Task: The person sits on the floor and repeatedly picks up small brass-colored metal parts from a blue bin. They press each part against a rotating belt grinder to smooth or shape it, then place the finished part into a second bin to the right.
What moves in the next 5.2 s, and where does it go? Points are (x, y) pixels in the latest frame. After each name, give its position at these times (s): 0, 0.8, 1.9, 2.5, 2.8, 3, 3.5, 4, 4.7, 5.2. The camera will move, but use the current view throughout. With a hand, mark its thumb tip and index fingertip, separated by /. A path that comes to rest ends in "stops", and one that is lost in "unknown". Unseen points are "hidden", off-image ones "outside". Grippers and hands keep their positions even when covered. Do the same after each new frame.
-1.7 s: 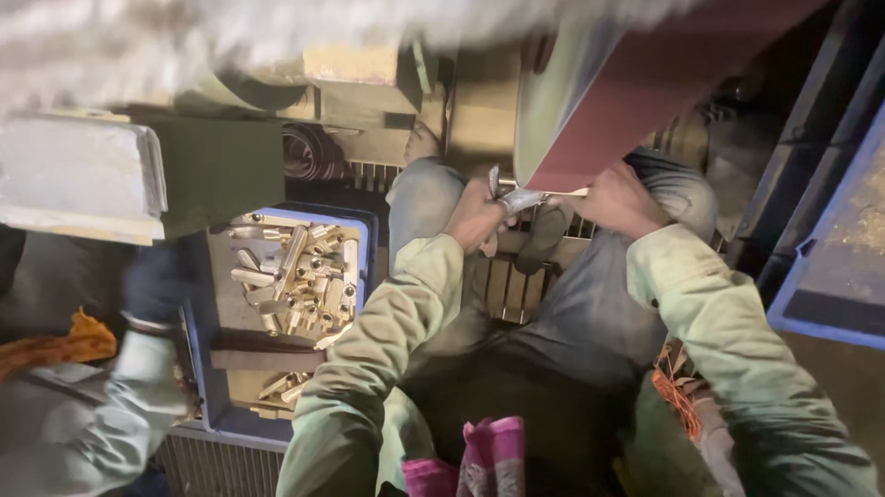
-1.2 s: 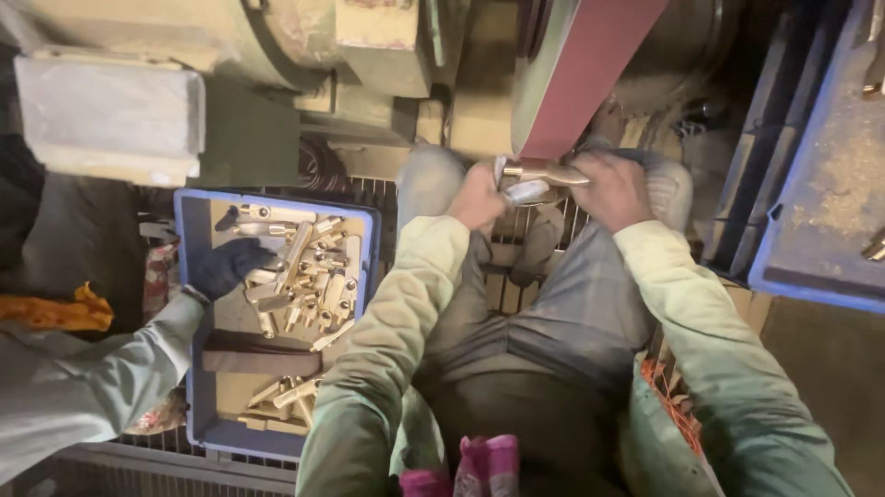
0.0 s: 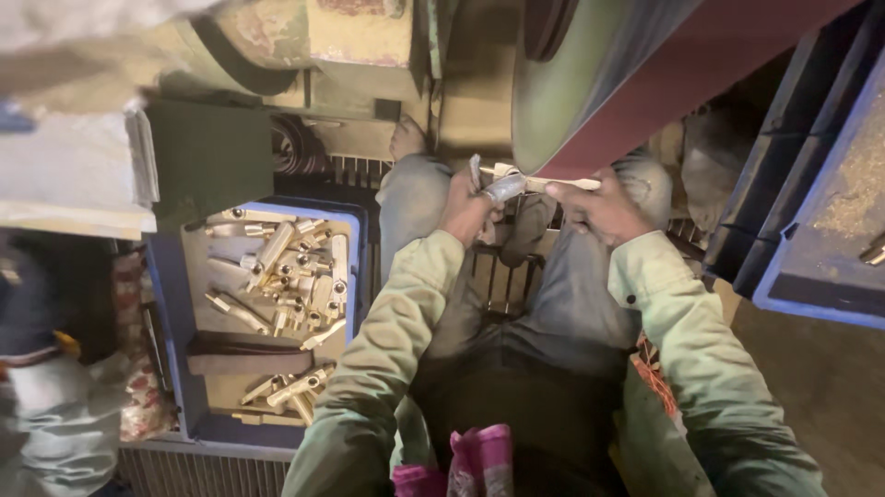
brass lever handle: (542, 181) (557, 259) (547, 178) (548, 208) (514, 210) (492, 178) (491, 171) (494, 163) (513, 258) (495, 168)
left hand: (508, 187)/(505, 179) (520, 274)/(516, 225) (516, 186)/(511, 172) (518, 225)/(511, 192) (497, 245)/(484, 212) (471, 209)/(461, 183) (459, 195)/(463, 162) (465, 187)/(465, 155) (485, 292)/(483, 246) (477, 202)/(463, 181)
right hand: (553, 188)/(565, 168) (588, 279)/(581, 250) (554, 189)/(553, 177) (564, 232)/(563, 212) (541, 211)/(543, 192) (513, 182)/(510, 170) (515, 168)/(512, 161) (516, 166)/(513, 159) (552, 256)/(565, 217) (516, 177)/(511, 162)

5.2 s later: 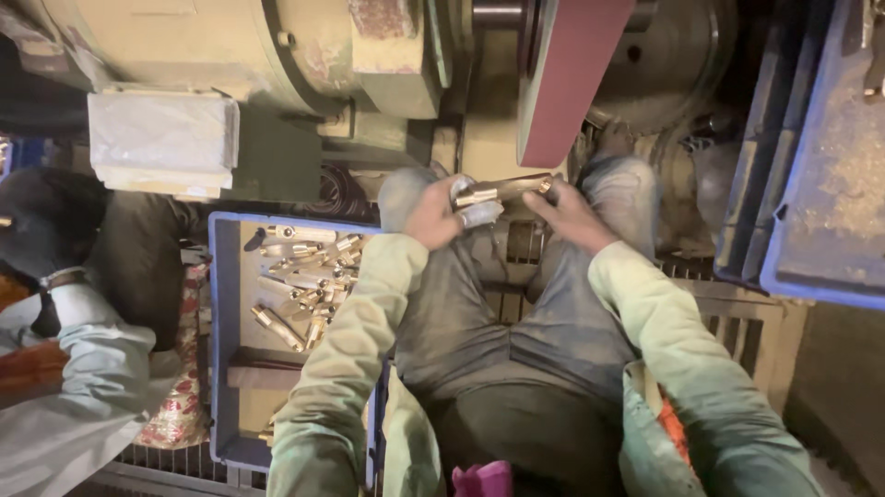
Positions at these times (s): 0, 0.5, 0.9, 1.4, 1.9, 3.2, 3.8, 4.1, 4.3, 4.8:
brass lever handle: (505, 188) (504, 191) (501, 187) (511, 229) (495, 190) (438, 208) hidden hidden hidden hidden
brass lever handle: hidden hidden hidden hidden hidden hidden hidden (875, 145) (664, 227) (545, 214)
left hand: (488, 212)/(476, 195) (478, 209)/(479, 191) (467, 209)/(471, 194) (486, 251)/(486, 223) (474, 205)/(471, 184) (402, 230)/(402, 212) (361, 263)/(370, 255) (406, 236)/(403, 218) (522, 263)/(514, 217) (520, 227)/(523, 215)
right hand: (525, 197)/(522, 188) (526, 189)/(522, 188) (519, 193)/(516, 187) (555, 217)/(551, 218) (517, 191)/(512, 189) (600, 186)/(602, 183) (808, 100)/(821, 107) (845, 183)/(859, 184) (708, 270)/(697, 253) (577, 223)/(575, 205)

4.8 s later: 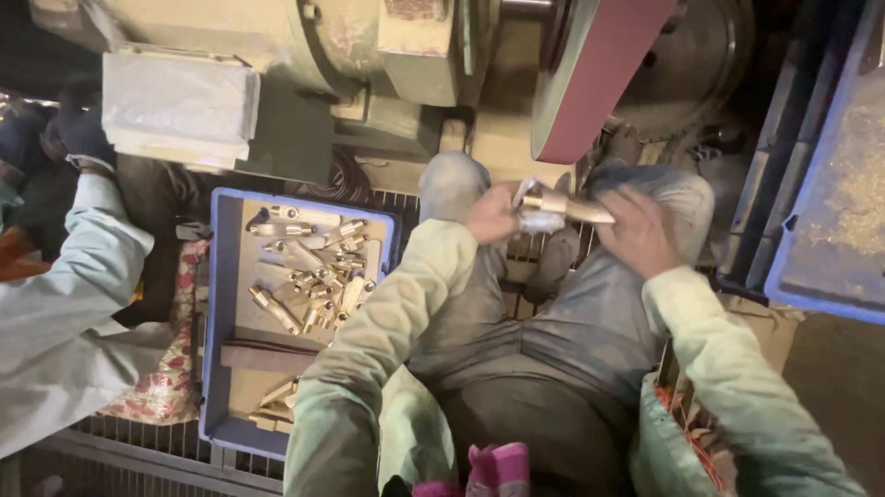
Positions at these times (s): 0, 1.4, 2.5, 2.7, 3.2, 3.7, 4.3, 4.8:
brass lever handle: (567, 208) (562, 186) (559, 177) (579, 208) (583, 188) (577, 181) (585, 186) (584, 213)
left hand: (541, 221)/(544, 208) (543, 199)/(546, 185) (538, 196)/(538, 186) (532, 215)/(540, 193) (540, 198)/(546, 187) (545, 188)/(547, 182) (556, 200)/(558, 181) (546, 218)/(550, 196)
right hand: (599, 219)/(599, 200) (595, 190)/(595, 182) (590, 185)/(585, 164) (593, 228)/(598, 206) (592, 195)/(592, 199) (585, 183)/(590, 175) (593, 211)/(601, 199) (596, 239)/(604, 220)

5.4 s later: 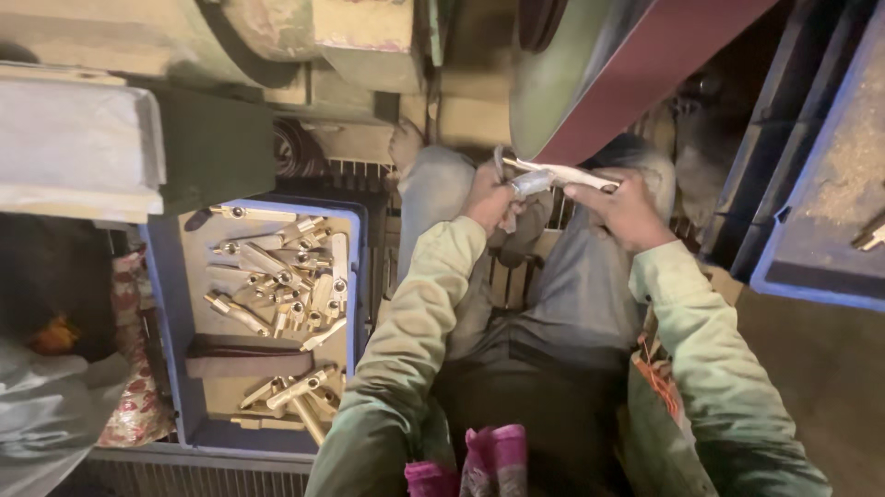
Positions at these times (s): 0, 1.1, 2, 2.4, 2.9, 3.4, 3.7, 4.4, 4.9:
brass lever handle: (561, 174) (550, 219) (483, 166) (491, 170) (484, 158) (497, 220) (486, 166) (479, 168) (482, 173)
left hand: (523, 186)/(528, 178) (525, 262)/(519, 222) (469, 192)/(467, 163) (475, 190)/(478, 164) (489, 206)/(477, 178) (495, 285)/(487, 246) (478, 215)/(469, 189) (460, 197)/(466, 161) (469, 194)/(476, 165)
right hand: (569, 188)/(567, 184) (571, 260)/(567, 234) (513, 167)/(507, 162) (522, 166)/(515, 159) (511, 175)/(509, 163) (555, 215)/(546, 212) (517, 184)/(510, 177) (510, 174)/(503, 170) (517, 171)/(510, 162)

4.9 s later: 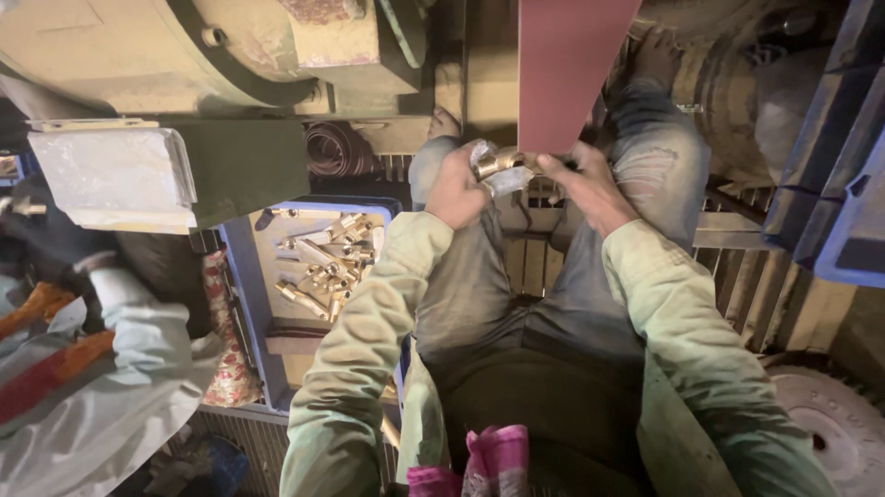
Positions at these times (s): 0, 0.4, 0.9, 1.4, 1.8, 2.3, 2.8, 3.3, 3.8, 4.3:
brass lever handle: (517, 159) (514, 143) (516, 220) (341, 255) (326, 231) stops
brass lever handle: hidden hidden hidden hidden hidden (876, 158) (561, 214) (568, 158) (574, 152) (566, 160)
left hand: (489, 185)/(495, 155) (484, 178)/(483, 144) (468, 280)/(465, 245) (335, 269)/(337, 258) (353, 238)/(362, 232) (512, 241)/(508, 202) (527, 233)/(531, 212) (555, 169)/(558, 158) (548, 161)/(547, 168) (548, 181)/(548, 152)
right hand: (540, 157)/(536, 147) (535, 152)/(531, 145) (551, 229)/(567, 204) outside outside outside (590, 231)/(596, 205) (597, 161)/(595, 148) (584, 168)/(581, 142) (606, 161)/(605, 152)

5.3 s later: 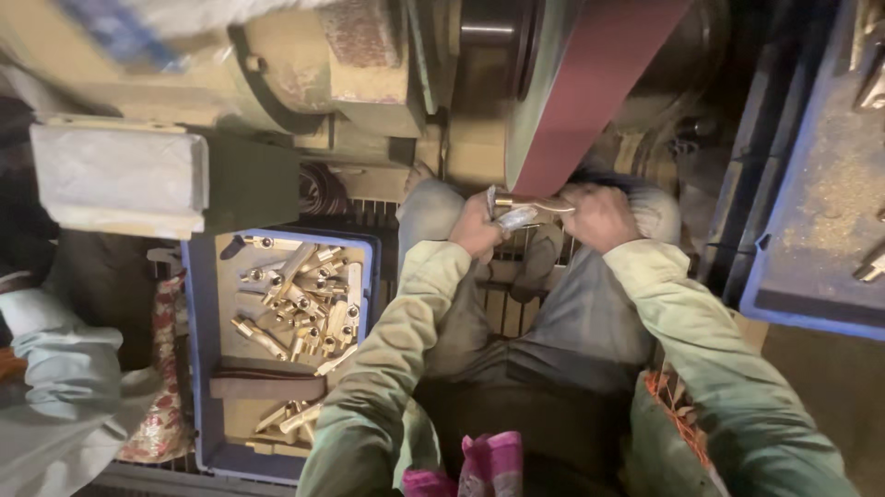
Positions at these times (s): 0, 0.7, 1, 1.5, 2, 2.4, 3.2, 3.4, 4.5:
brass lever handle: (534, 203) (561, 210) (559, 206) (552, 207) (556, 229) (555, 264) (560, 201) (557, 196) (522, 234)
left hand: (514, 223)/(512, 209) (518, 214)/(530, 210) (519, 214)/(526, 204) (519, 216)/(520, 207) (522, 240)/(516, 213) (530, 270)/(523, 234) (520, 214)/(525, 197) (518, 210)/(524, 197) (507, 263)/(495, 238)
right hand: (564, 206)/(564, 193) (570, 228)/(569, 228) (565, 217)/(558, 214) (561, 209)/(560, 203) (565, 254)/(572, 237) (587, 276)/(579, 257) (565, 214)/(564, 206) (561, 208)/(556, 197) (541, 237)/(543, 217)

